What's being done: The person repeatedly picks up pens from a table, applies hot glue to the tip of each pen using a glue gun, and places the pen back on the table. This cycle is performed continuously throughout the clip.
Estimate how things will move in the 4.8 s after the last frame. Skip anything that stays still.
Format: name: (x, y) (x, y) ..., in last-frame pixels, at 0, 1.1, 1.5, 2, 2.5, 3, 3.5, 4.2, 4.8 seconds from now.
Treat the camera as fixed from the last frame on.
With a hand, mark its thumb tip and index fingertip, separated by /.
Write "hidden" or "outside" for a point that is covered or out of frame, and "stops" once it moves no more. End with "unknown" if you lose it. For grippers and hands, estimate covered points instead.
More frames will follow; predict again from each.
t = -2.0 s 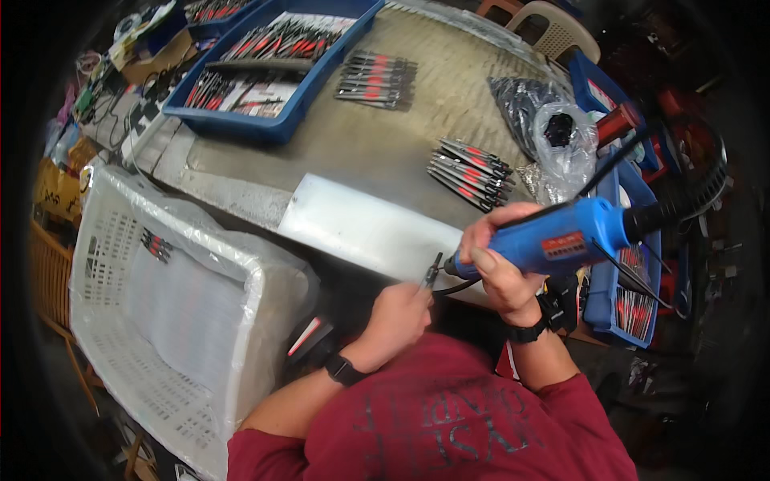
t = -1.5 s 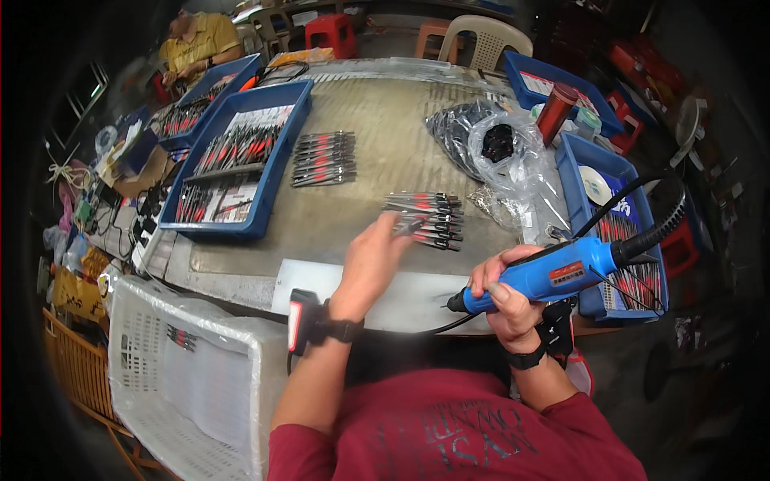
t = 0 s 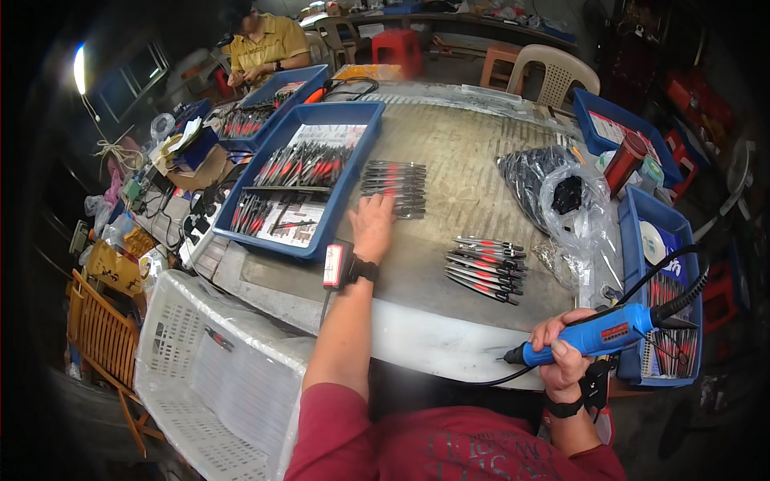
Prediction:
blue electric glue gun tool: (596, 334) (593, 343) (582, 350) (561, 352) (552, 350) (537, 337) (539, 343) (532, 339) (501, 322)
grey and red pen: (395, 216) (448, 342) (456, 365) stops
left hand: (392, 216)/(390, 204) (443, 351)/(444, 349) (450, 378)/(454, 388) (454, 379)/(457, 390) (455, 379)/(457, 391) (456, 381)/(459, 392) (458, 376)/(460, 388) (459, 376)/(461, 390) (459, 379)/(460, 397)
right hand: (557, 346)/(569, 313) (551, 350)/(571, 315) (531, 361)/(557, 318) (502, 369)/(530, 321) (495, 368)/(521, 321) (462, 355)/(485, 326) (475, 361)/(488, 331) (462, 358)/(477, 322) (443, 348)/(452, 322)

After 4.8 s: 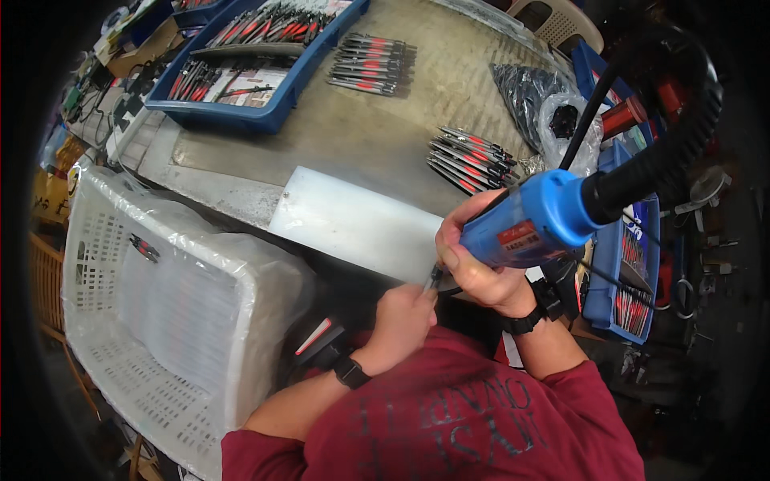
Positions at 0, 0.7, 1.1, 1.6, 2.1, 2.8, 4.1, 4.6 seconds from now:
blue electric glue gun tool: (520, 224) (611, 274) (613, 276) (607, 269) (607, 265) (604, 265) (593, 271) (576, 266)
grey and red pen: (432, 280) (447, 195) (462, 188) hidden hidden hidden hidden hidden
grey and red pen: (361, 88) (361, 88) (361, 88) (361, 88) (361, 88) (368, 101) (426, 274) (428, 276)
left hand: (430, 292)/(431, 315) (445, 204)/(445, 191) (451, 205)/(455, 199) (456, 199)/(460, 197) (371, 102)/(369, 94) (359, 110)/(360, 103) (421, 289)/(422, 303) (425, 292)/(426, 305)
right hand: (439, 248)/(458, 215) (567, 270)/(588, 233) (573, 274)/(588, 239) (569, 268)/(584, 236) (571, 264)/(585, 235) (569, 262)/(581, 234) (531, 276)/(560, 229) (505, 276)/(540, 225)

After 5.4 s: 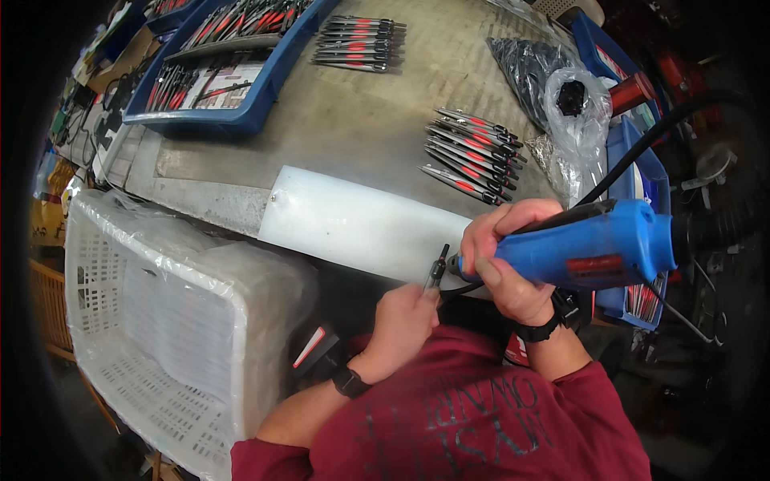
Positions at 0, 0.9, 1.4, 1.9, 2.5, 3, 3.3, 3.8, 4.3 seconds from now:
blue electric glue gun tool: (571, 249) (576, 251) (570, 252) (535, 238) (620, 272) (635, 279) (630, 274) (624, 267) (620, 260)
grey and red pen: (434, 274) (435, 275) (434, 275) (432, 279) (438, 244) (482, 167) (488, 156) hidden hidden
left hand: (434, 290)/(432, 313) (433, 286)/(435, 300) (432, 286)/(435, 305) (432, 290)/(433, 313) (427, 255)/(429, 267) (463, 186)/(470, 175) (466, 182)/(478, 174) (394, 93)/(394, 79) (353, 75)/(352, 59)
right hand: (470, 267)/(503, 224) (490, 268)/(515, 214) (475, 274)/(501, 214) (438, 251)/(453, 222) (558, 279)/(587, 225) (593, 276)/(613, 237) (589, 274)/(608, 236) (590, 269)/(601, 234) (589, 264)/(594, 230)

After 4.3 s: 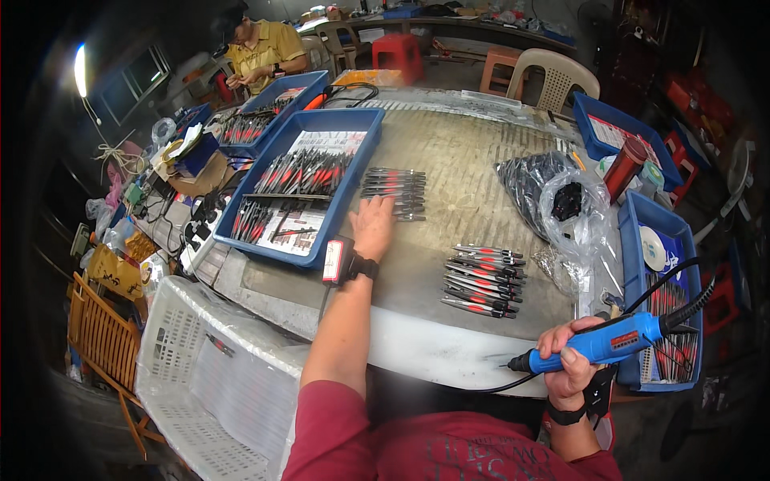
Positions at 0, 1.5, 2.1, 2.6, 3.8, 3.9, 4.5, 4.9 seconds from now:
blue electric glue gun tool: (602, 343) (571, 362) (546, 361) (543, 360) (533, 349) (531, 350) (524, 346) (501, 329)
grey and red pen: (395, 218) (452, 370) (453, 371) hidden (456, 371) stops
left hand: (392, 219)/(390, 205) (448, 384)/(453, 393) (451, 385)/(454, 396) unknown
right hand: (567, 353)/(578, 322) (517, 376)/(545, 327) (489, 377)/(518, 328) (487, 375)/(514, 326) (466, 367)/(481, 328) (466, 367)/(480, 328) (459, 364)/(473, 328) (439, 352)/(446, 326)

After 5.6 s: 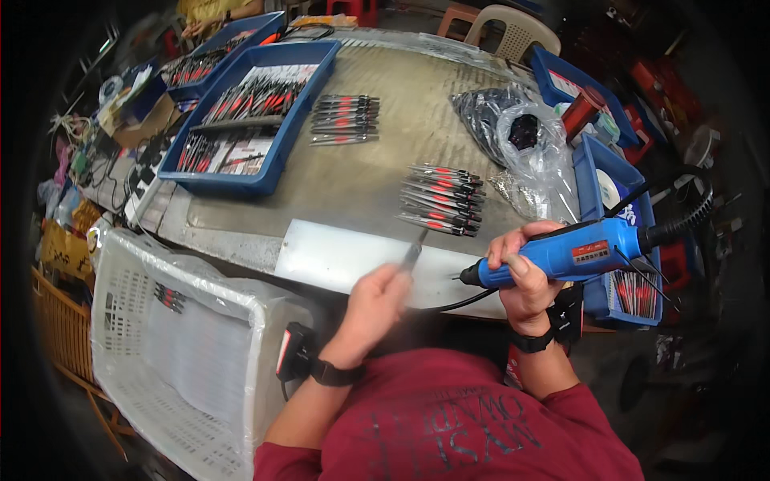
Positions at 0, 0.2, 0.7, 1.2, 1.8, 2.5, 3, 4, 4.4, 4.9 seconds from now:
blue electric glue gun tool: (565, 254) (579, 263) (585, 266) (580, 260) (578, 254) (574, 262) (553, 265) (526, 257) (516, 251) (501, 246)
grey and red pen: (409, 259) (419, 211) (448, 189) hidden hidden hidden hidden hidden hidden hidden
grey and red pen: (343, 141) (343, 141) (343, 141) (343, 141) (358, 148) (416, 297) stops
left hand: (407, 275)/(409, 285) (419, 222)/(412, 209) (436, 220)/(443, 208) (374, 156)/(372, 145) (356, 155)/(348, 149) (411, 314)/(412, 326) (412, 310)/(417, 323) (419, 311)/(422, 325) stops
right hand: (507, 261)/(533, 222) (532, 268)/(551, 232) (540, 272)/(557, 237) (544, 265)/(559, 237) (543, 261)/(554, 229) (524, 270)/(545, 229) (494, 281)/(517, 230) (466, 279)/(486, 228) (441, 272)/(453, 237) (439, 278)/(439, 236)

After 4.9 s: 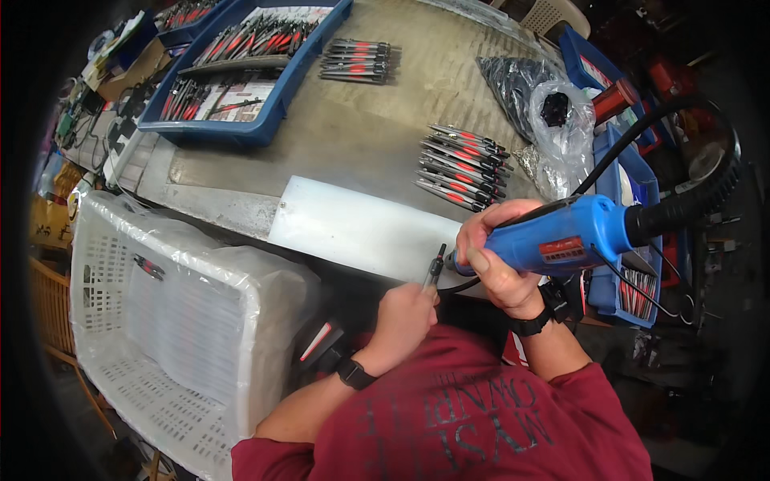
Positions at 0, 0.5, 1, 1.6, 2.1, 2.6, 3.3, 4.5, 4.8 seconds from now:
blue electric glue gun tool: (546, 238) (556, 238) (555, 238) (523, 217) (567, 257) (608, 264) (611, 259) stops
grey and red pen: (433, 273) (434, 272) (433, 274) (431, 278) (433, 268) (454, 171) hidden hidden hidden
grey and red pen: (353, 79) (353, 79) (353, 79) (353, 79) (353, 79) (353, 79) (353, 79) (398, 89) (419, 222)
right hand: (472, 264)/(477, 215) (478, 255)/(493, 208) (477, 253)/(496, 205) (435, 238)/(452, 204) (492, 260)/(522, 217) (562, 262)/(584, 226) (572, 261)/(586, 228) stops

